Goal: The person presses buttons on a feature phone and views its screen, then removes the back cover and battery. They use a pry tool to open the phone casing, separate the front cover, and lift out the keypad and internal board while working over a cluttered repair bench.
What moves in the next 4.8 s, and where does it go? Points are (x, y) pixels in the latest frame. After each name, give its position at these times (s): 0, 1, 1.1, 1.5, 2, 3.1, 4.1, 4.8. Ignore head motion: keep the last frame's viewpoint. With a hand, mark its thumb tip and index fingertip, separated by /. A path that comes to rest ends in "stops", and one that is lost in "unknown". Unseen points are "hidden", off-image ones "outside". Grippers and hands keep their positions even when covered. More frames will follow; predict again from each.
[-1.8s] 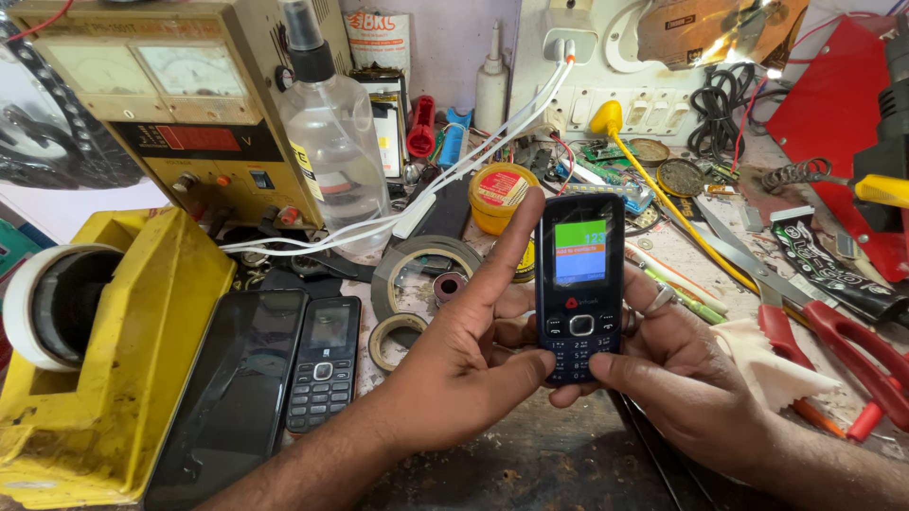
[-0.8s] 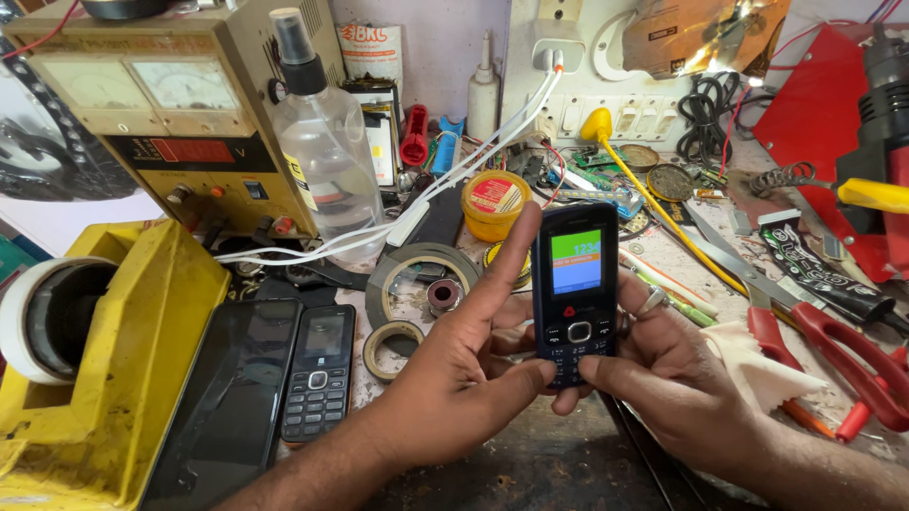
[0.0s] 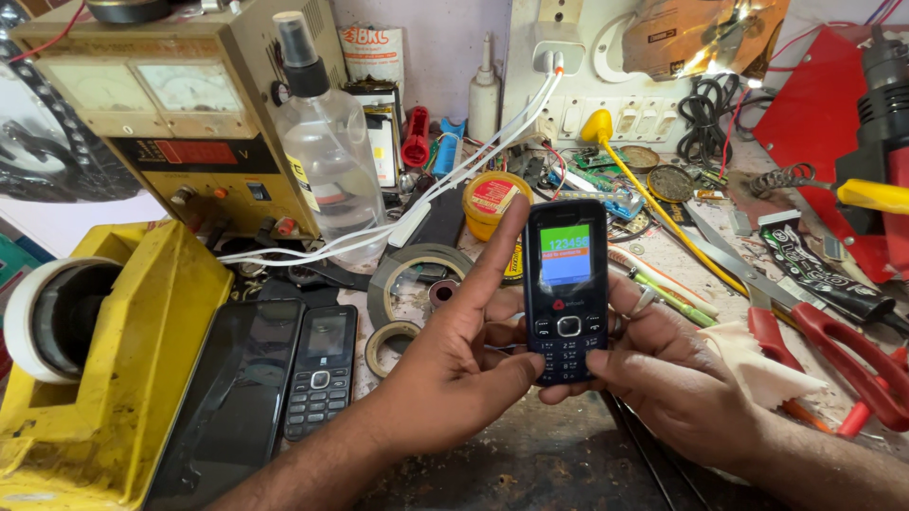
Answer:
left hand: (541, 365)/(513, 199) (537, 377)/(514, 201) (535, 379)/(512, 205) (539, 383)/(512, 204) (543, 382)/(501, 195) (558, 386)/(519, 206) (552, 386)/(511, 205) (540, 330)/(565, 261)
right hand: (595, 354)/(555, 271) (586, 371)/(562, 274) (586, 370)/(563, 275) (583, 372)/(558, 268) (578, 378)/(546, 269) (572, 379)/(545, 271) (597, 335)/(551, 279) (595, 347)/(546, 304)

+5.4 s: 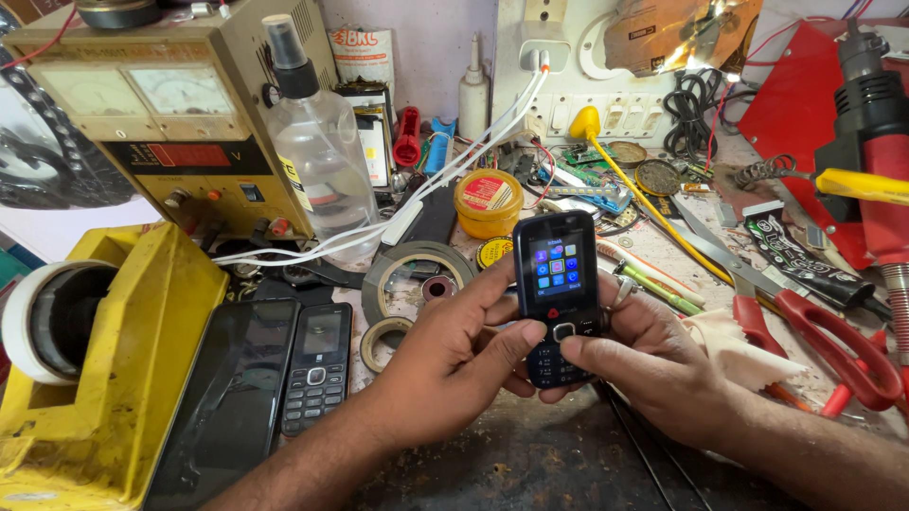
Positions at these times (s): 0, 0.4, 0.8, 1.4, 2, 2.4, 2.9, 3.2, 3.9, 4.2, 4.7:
left hand: (537, 332)/(548, 248) (532, 331)/(547, 256) (532, 329)/(553, 256) (527, 358)/(541, 240) (525, 343)/(552, 247) (530, 346)/(553, 255) (531, 346)/(541, 252) (532, 345)/(543, 256) (527, 341)/(550, 258) (528, 332)/(551, 264) (529, 345)/(546, 256)
right hand: (576, 344)/(540, 301) (575, 346)/(539, 301) (585, 338)/(541, 297) (593, 334)/(543, 287) (590, 343)/(539, 296) (572, 347)/(539, 311) (575, 342)/(542, 301) (572, 339)/(541, 300) (586, 337)/(540, 294) stops

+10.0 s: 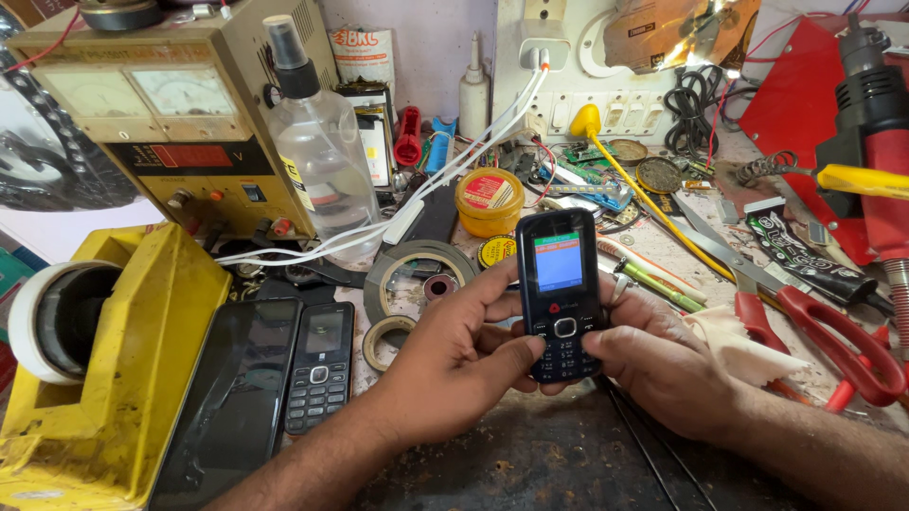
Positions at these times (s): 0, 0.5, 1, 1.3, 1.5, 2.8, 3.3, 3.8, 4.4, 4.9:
dark blue feature phone: (561, 297) (559, 296) (558, 295) (557, 294) (557, 295) (558, 297) (554, 295) (546, 274) (544, 275) (509, 263)
left hand: (533, 344)/(549, 252) (535, 344)/(552, 259) (533, 344)/(551, 260) (531, 344)/(551, 264) (532, 345)/(550, 262) (539, 329)/(556, 269) (536, 323)/(538, 243) (517, 304)/(505, 230) (527, 313)/(503, 212) (518, 298)/(453, 191)
right hand: (591, 338)/(549, 297) (592, 335)/(551, 302) (592, 336)/(543, 298) (597, 333)/(542, 297) (597, 329)/(542, 300) (594, 334)/(544, 310) (592, 331)/(547, 301) (576, 308)/(568, 234) (551, 381)/(579, 239) (563, 363)/(547, 276)

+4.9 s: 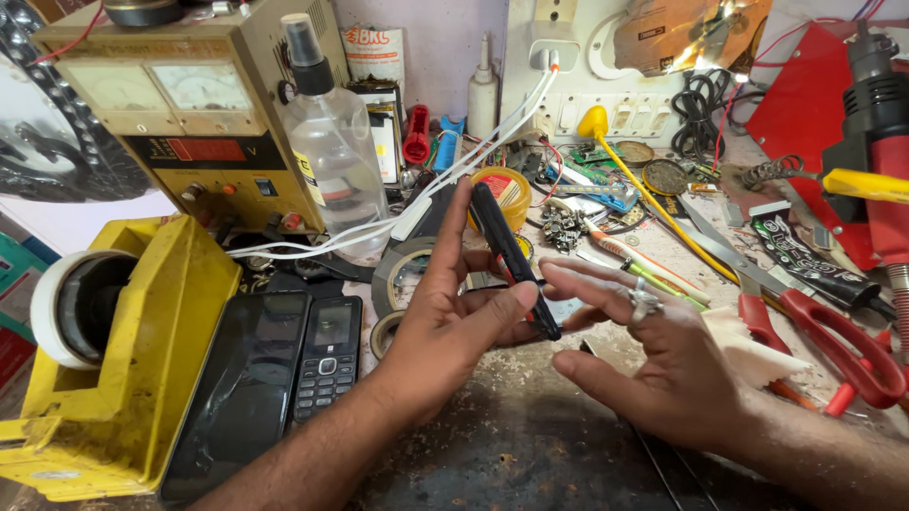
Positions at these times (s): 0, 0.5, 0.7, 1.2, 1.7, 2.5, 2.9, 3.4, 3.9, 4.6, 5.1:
dark blue feature phone: (514, 261) (530, 286) (531, 284) (542, 296) (558, 314) (560, 318) (568, 324) (586, 336) (590, 336) (512, 270) (512, 272)
left hand: (523, 296)/(460, 189) (536, 307)/(487, 206) (536, 308)/(489, 205) (550, 345)/(506, 215) (562, 395)/(529, 246) (559, 385)/(531, 242) (566, 395)/(553, 245) (583, 409)/(579, 259) (596, 411)/(564, 255) (526, 305)/(442, 194) (529, 305)/(456, 227)
right hand: (566, 361)/(552, 275) (582, 360)/(562, 308) (583, 364)/(564, 310) (582, 373)/(558, 257) (586, 377)/(567, 233) (580, 372)/(563, 241) (591, 341)/(579, 252) (629, 283)/(609, 270) (641, 340)/(621, 244) (601, 319)/(588, 256) (605, 318)/(599, 250)

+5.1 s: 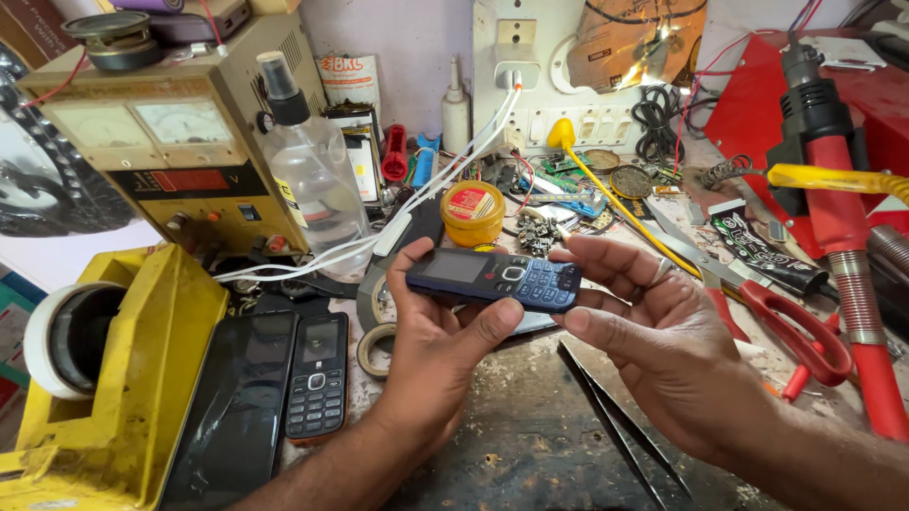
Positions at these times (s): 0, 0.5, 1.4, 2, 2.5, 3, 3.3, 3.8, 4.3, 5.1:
dark blue feature phone: (493, 280) (491, 277) (504, 285) (503, 308) (506, 302) (509, 302) (514, 299) (522, 298) (544, 332) (543, 335)
left hand: (511, 310)/(438, 239) (511, 314)/(446, 238) (520, 333)/(453, 214) (523, 332)/(457, 230) (517, 308)/(483, 238) (519, 306)/(514, 249) (520, 306)/(513, 253) (523, 313)/(508, 247) (583, 434)/(542, 262) (577, 433)/(537, 267)
right hand: (583, 318)/(573, 254) (581, 316)/(563, 250) (618, 288)/(576, 263) (547, 356)/(534, 273) (552, 390)/(530, 269) (556, 380)/(539, 307) (565, 374)/(557, 324) (578, 367)/(570, 255) (574, 377)/(568, 224) (579, 347)/(559, 254)

